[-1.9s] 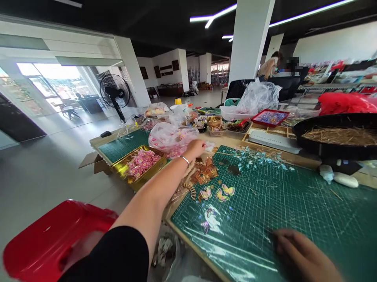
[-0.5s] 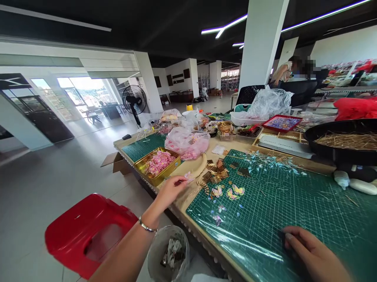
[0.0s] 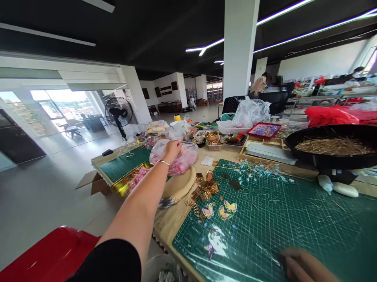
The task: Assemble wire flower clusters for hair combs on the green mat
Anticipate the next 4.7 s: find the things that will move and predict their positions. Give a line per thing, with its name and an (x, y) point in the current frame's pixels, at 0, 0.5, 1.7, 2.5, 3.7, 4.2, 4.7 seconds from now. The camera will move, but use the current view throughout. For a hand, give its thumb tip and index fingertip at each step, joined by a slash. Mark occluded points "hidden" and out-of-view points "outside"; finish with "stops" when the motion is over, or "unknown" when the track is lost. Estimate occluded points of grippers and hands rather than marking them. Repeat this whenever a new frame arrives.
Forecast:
small clear zip bag of white pieces: (207, 161) (207, 161) (207, 161) (207, 161) hidden hidden (216, 154)

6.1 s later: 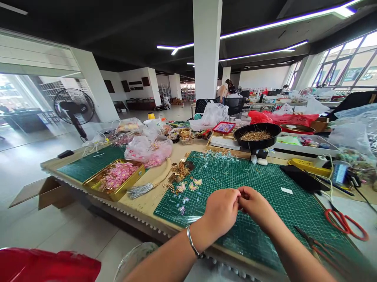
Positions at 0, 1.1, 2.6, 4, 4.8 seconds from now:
small clear zip bag of white pieces: hidden (234, 214) (238, 200) (243, 200) (239, 202)
left hand: (236, 198)/(241, 197) (232, 208)/(233, 208) (243, 153)/(238, 157) (242, 186)/(244, 185) (231, 201)/(235, 194)
right hand: (238, 199)/(233, 196) (236, 216)/(232, 209) (251, 198)/(248, 200) (257, 204)/(249, 200) (243, 192)/(243, 201)

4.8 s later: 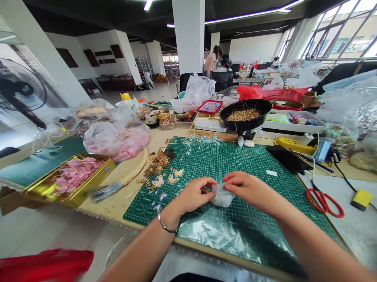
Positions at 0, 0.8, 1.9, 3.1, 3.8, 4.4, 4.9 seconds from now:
small clear zip bag of white pieces: (222, 196) (220, 197) (216, 194) (216, 204) stops
left hand: (214, 195)/(218, 187) (210, 193)/(215, 190) (209, 185)/(208, 184) (216, 195)/(215, 195) (212, 191)/(211, 190) (217, 196)/(214, 195) (218, 196)/(216, 195)
right hand: (226, 186)/(226, 196) (219, 195)/(218, 199) (224, 190)/(222, 191) (223, 196)/(223, 203) (228, 199)/(230, 200) unknown

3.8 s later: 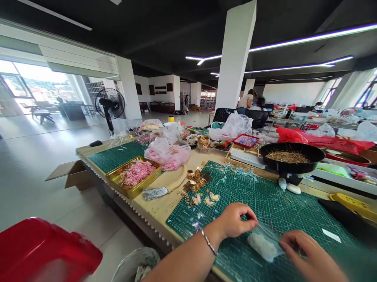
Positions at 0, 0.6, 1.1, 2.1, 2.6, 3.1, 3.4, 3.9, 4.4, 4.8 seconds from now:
small clear zip bag of white pieces: (263, 244) (262, 243) (262, 246) (224, 172) (193, 157) stops
left hand: (258, 226)/(256, 225) (264, 233)/(260, 231) (266, 235)/(262, 232) (222, 157)/(222, 159) (194, 152)/(195, 150) (225, 164)/(226, 163) (221, 165)/(221, 166) (222, 156)/(221, 158) (226, 164)/(224, 164) (228, 153)/(228, 153)

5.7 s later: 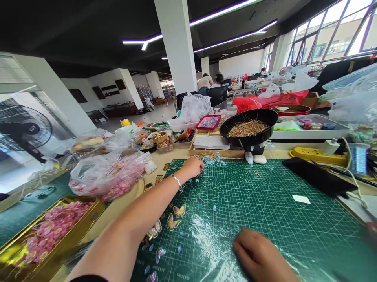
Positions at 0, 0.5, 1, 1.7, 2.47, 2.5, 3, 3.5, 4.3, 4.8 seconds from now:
pale blue petal on wire: hidden hidden hidden hidden hidden hidden (237, 235) (253, 220) (242, 232) (255, 218)
left hand: (200, 169)/(204, 171) (220, 172)/(215, 162) (231, 194)/(225, 188) (216, 169)/(222, 166) (214, 188)/(212, 190) (213, 189)/(213, 191) (235, 229)/(238, 227) (250, 235)/(249, 234) (229, 210)/(227, 211) (198, 188)/(203, 190)
right hand: (235, 241)/(240, 256) (235, 242)/(238, 256) (235, 241)/(239, 256) (236, 242)/(240, 258) (236, 241)/(239, 256) (236, 241)/(239, 256) (241, 235)/(234, 222) (250, 225)/(247, 223) (245, 226)/(246, 241) (253, 216)/(256, 235)

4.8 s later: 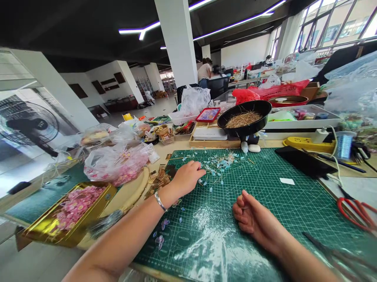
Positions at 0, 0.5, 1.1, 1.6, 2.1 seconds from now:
left hand: (196, 173)/(201, 174) (233, 210)/(227, 211) (246, 230)/(237, 227) (188, 148)/(186, 152) unknown
right hand: (241, 191)/(243, 206) (236, 201)/(235, 204) (231, 209)/(231, 215) (237, 195)/(246, 215) (235, 196)/(234, 206)

